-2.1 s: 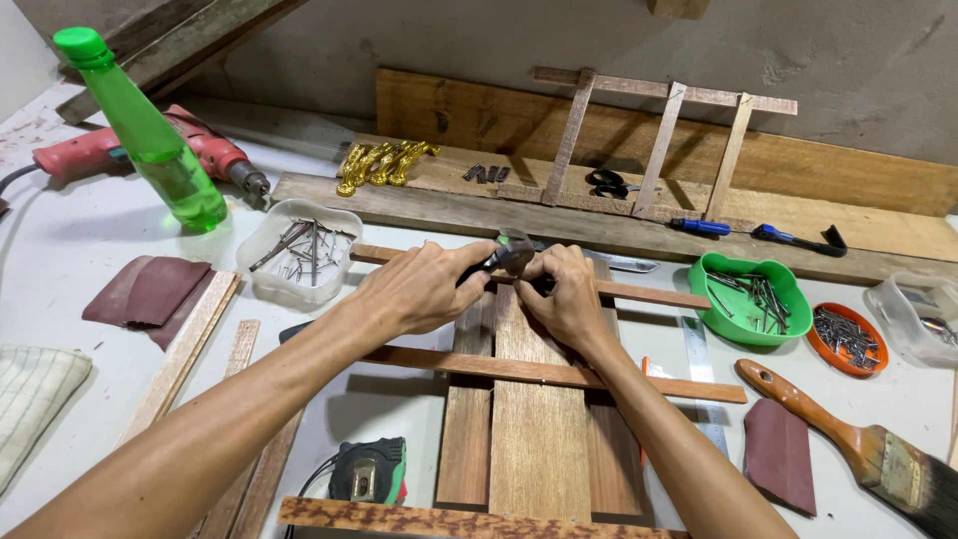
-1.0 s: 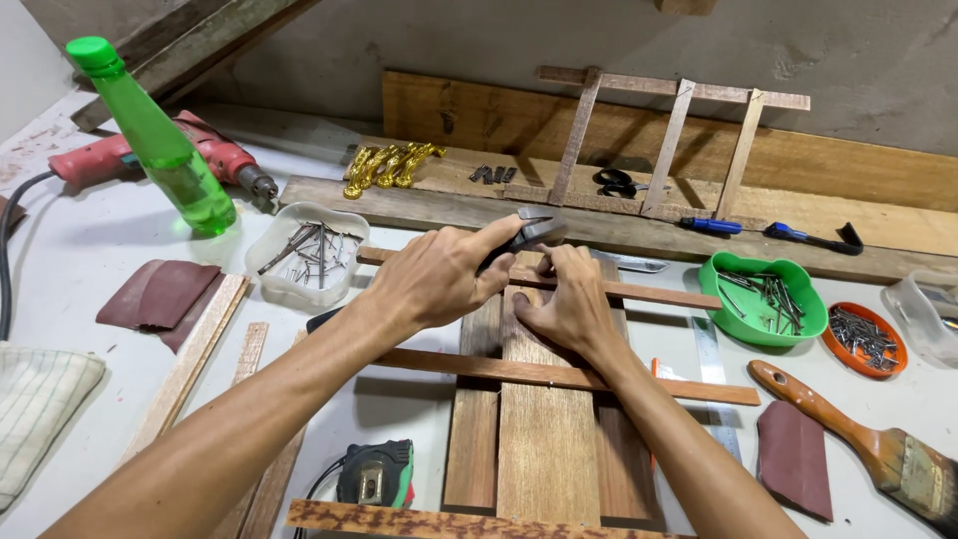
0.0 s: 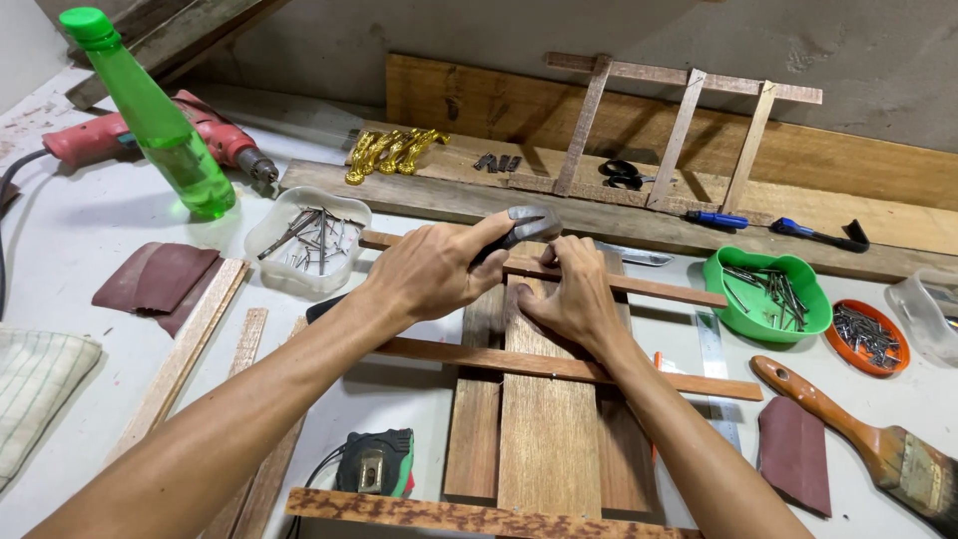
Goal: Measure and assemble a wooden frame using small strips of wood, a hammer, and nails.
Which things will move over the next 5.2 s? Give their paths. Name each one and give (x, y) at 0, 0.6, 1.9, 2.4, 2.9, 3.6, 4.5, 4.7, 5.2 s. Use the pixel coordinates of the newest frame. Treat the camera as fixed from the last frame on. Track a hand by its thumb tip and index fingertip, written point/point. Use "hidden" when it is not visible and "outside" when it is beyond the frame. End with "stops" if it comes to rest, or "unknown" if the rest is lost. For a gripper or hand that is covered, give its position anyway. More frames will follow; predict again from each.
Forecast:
claw hammer with black handle: (476, 258) (459, 282) (471, 337) (426, 328) stops
small nail: hidden hidden hidden hidden hidden hidden outside (941, 345) (694, 295)
left hand: (506, 257)/(511, 220) (502, 291)/(511, 249) (575, 405)/(564, 361) (810, 470)/(839, 435) (905, 376)/(901, 367) (892, 328)/(879, 323) outside (951, 356)/(937, 343) (695, 310)/(688, 296)
right hand: (521, 288)/(543, 260) (524, 291)/(540, 235) (666, 389)/(662, 372) (891, 475)/(887, 447) outside (925, 348)/(919, 338) outside (943, 351)/(930, 343) (701, 301)/(694, 293)

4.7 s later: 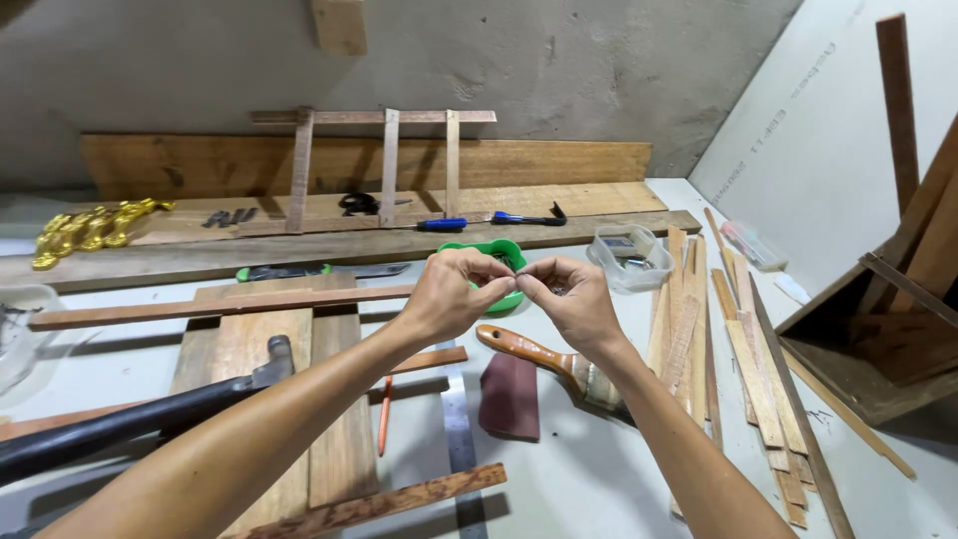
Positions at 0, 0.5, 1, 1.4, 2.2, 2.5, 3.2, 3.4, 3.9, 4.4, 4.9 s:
claw hammer with black handle: (150, 415) (150, 415) (233, 395) (235, 398) (236, 327) (241, 321) (243, 299) (249, 314) (245, 316) (234, 322) (224, 311)
small nail: (516, 277) (304, 289) (242, 314) (254, 307) hidden hidden hidden hidden hidden hidden hidden
left hand: (512, 283)/(511, 277) (293, 301)/(297, 291) (189, 415)/(193, 366) (183, 417)/(173, 410) (166, 312)/(167, 314) (167, 304)/(175, 306) (184, 274)/(211, 253) (200, 291)/(224, 272) (206, 296)/(225, 270) (215, 297)/(239, 276) (214, 301)/(229, 273)
right hand: (523, 281)/(521, 278) (317, 293)/(317, 288) (242, 320)/(252, 318) (256, 311)/(262, 307) (273, 303)/(278, 297) (275, 302)/(282, 294) (277, 305)/(277, 289) (272, 303)/(263, 292) (276, 305)/(267, 292) (263, 329)/(264, 293) (256, 332)/(247, 297)

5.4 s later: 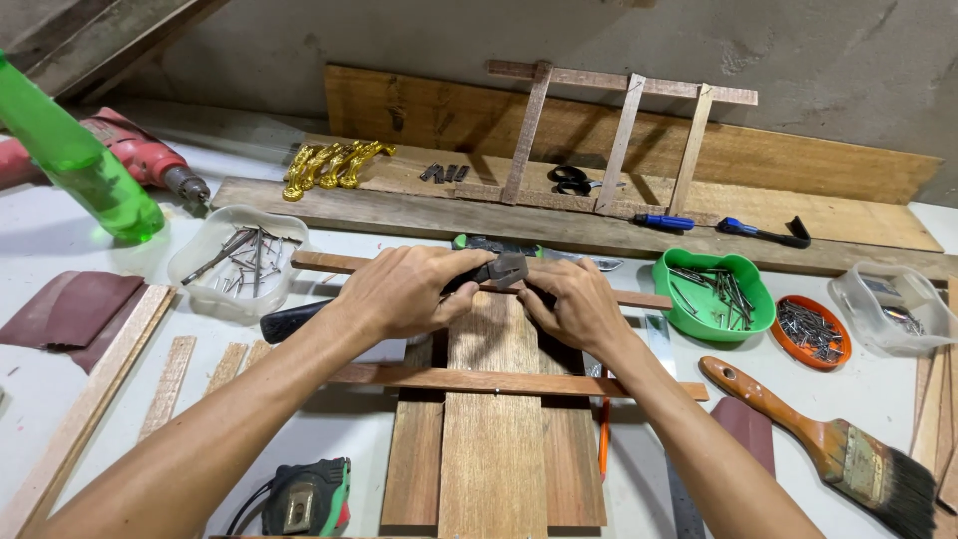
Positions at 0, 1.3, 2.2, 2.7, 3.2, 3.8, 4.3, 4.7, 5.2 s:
claw hammer with black handle: (446, 284) (771, 507) outside outside stops
wooden board with three cross strips: (493, 388) (493, 388) (493, 388) (493, 388) (494, 398) (501, 405) (511, 445) (511, 452) (486, 439)
left hand: (477, 294)/(489, 258) (897, 517)/(846, 471) (834, 527)/(807, 490) (548, 453)/(528, 420) (456, 395)/(439, 385) (470, 424)/(446, 410) (500, 504)/(470, 476) (508, 477)/(469, 421) (496, 484)/(466, 405)
right hand: (525, 295)/(519, 275) (907, 479)/(904, 421) (832, 483)/(832, 427) (591, 447)/(581, 397) (515, 433)/(551, 446) (484, 485)/(570, 379) (532, 533)/(572, 393) (561, 529)/(551, 394) (548, 504)/(516, 387)

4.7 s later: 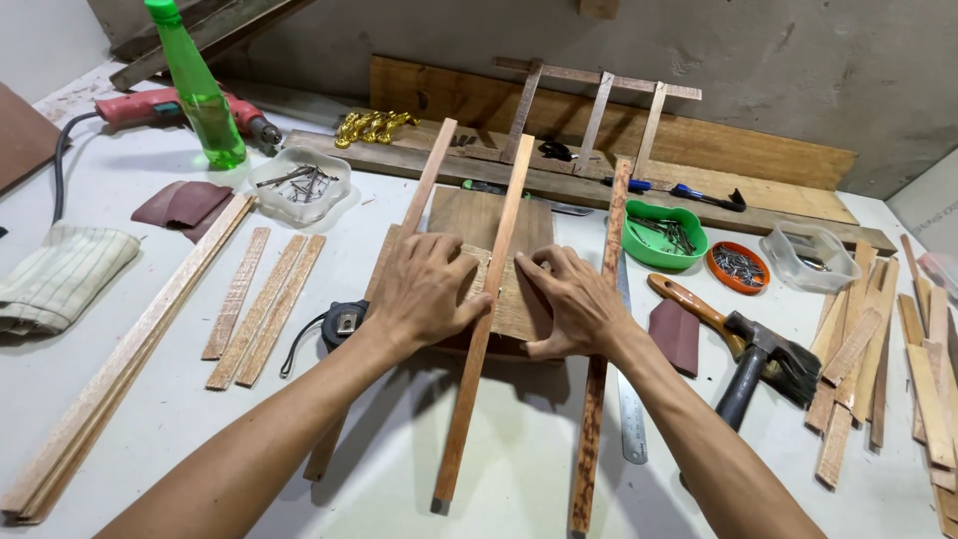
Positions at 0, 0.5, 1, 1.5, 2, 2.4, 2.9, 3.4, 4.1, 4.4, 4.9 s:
wooden board with three cross strips: (493, 293) (475, 293) (494, 291) (494, 273) (495, 265) (498, 266) (503, 271) (499, 279) (510, 254) (502, 248) (498, 256)
left hand: (490, 305)/(463, 268) (481, 316)/(462, 271) (414, 258)/(410, 229) (418, 241)/(416, 219) (421, 237)/(414, 221) (427, 247)/(416, 223) (424, 262)/(421, 234) (422, 249)/(429, 232) (475, 270)/(462, 268) (461, 250)/(461, 238) (459, 250)/(457, 242)
right hand: (527, 353)/(523, 253) (519, 341)/(499, 260) (537, 333)/(517, 258) (526, 314)/(517, 246) (521, 299)/(519, 245) (526, 299)/(528, 257) (551, 313)/(566, 277) (522, 332)/(531, 255) (492, 295)/(552, 243) (497, 276)/(540, 246) (502, 280)/(529, 259)

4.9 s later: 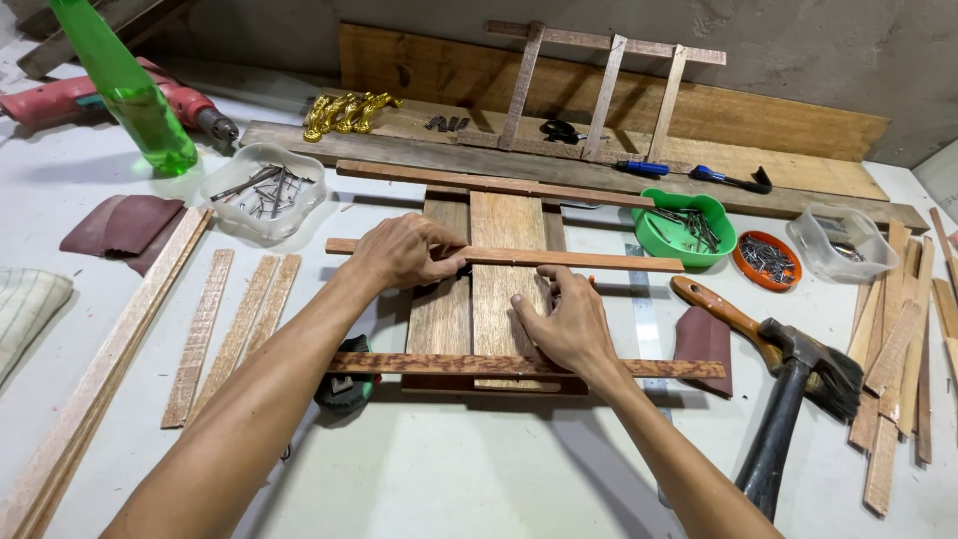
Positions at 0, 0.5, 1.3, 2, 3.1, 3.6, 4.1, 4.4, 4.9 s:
black and green tape measure: (346, 382) (346, 382) (314, 383) (282, 381) stops
short pale wood strip: (198, 337) (198, 337) (198, 337) (198, 337) (284, 279) (441, 297) stops
left hand: (463, 263)/(458, 250) (454, 277)/(450, 246) (319, 417)/(334, 326) (245, 326)/(231, 302) (275, 279)/(279, 284) (441, 304)/(434, 289) (440, 298)/(433, 295) (439, 298)/(433, 293) (437, 298)/(437, 282)
right hand: (517, 301)/(545, 271) (501, 309)/(527, 288) (368, 369)/(358, 333) (311, 333)/(324, 307) (305, 299)/(274, 256) (470, 319)/(457, 273) (459, 331)/(453, 271) stops

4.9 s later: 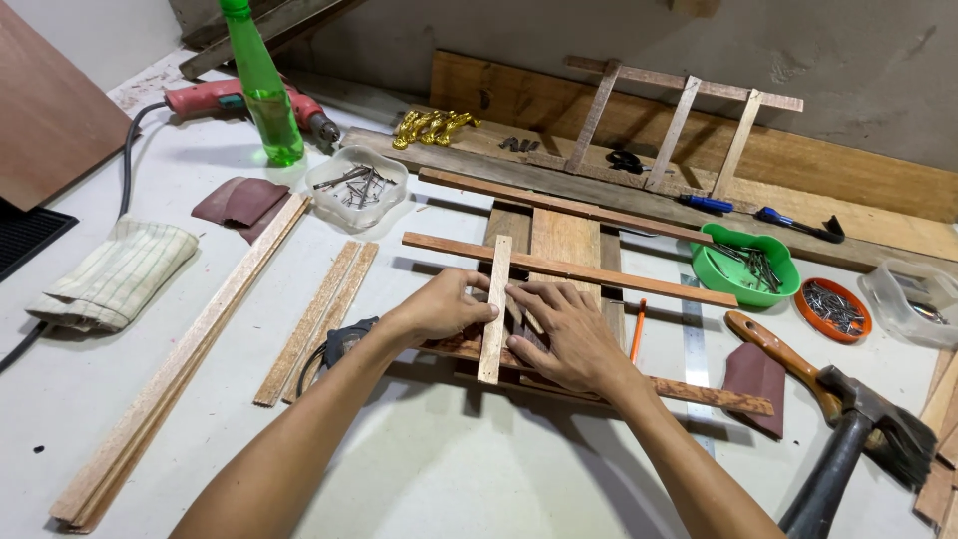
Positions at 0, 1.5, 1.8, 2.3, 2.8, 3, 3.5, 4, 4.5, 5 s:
short pale wood strip: (495, 308) (455, 296) (452, 300) (460, 306) (467, 300) (416, 282) (242, 318) (239, 340) stops
long pale wood strip: (187, 344) (187, 344) (187, 344) (187, 344) (187, 344) (187, 344) (187, 344) (187, 344) (187, 344) (112, 342)
left hand: (496, 312)/(497, 298) (465, 306)/(476, 291) (457, 318)/(473, 296) (458, 318)/(465, 294) (463, 316)/(459, 295) (425, 295)/(415, 278) (276, 321)/(263, 315) (297, 335)/(284, 328) (202, 338)/(172, 322) (196, 350)/(181, 341)
right hand: (512, 343)/(511, 287) (513, 346)/(526, 291) (512, 347)/(522, 291) (510, 348)/(521, 302) (510, 345)/(521, 294) (469, 333)/(472, 276) (304, 345)/(306, 297) (320, 327)/(339, 313) (248, 327)/(215, 301) (218, 299)/(195, 289)

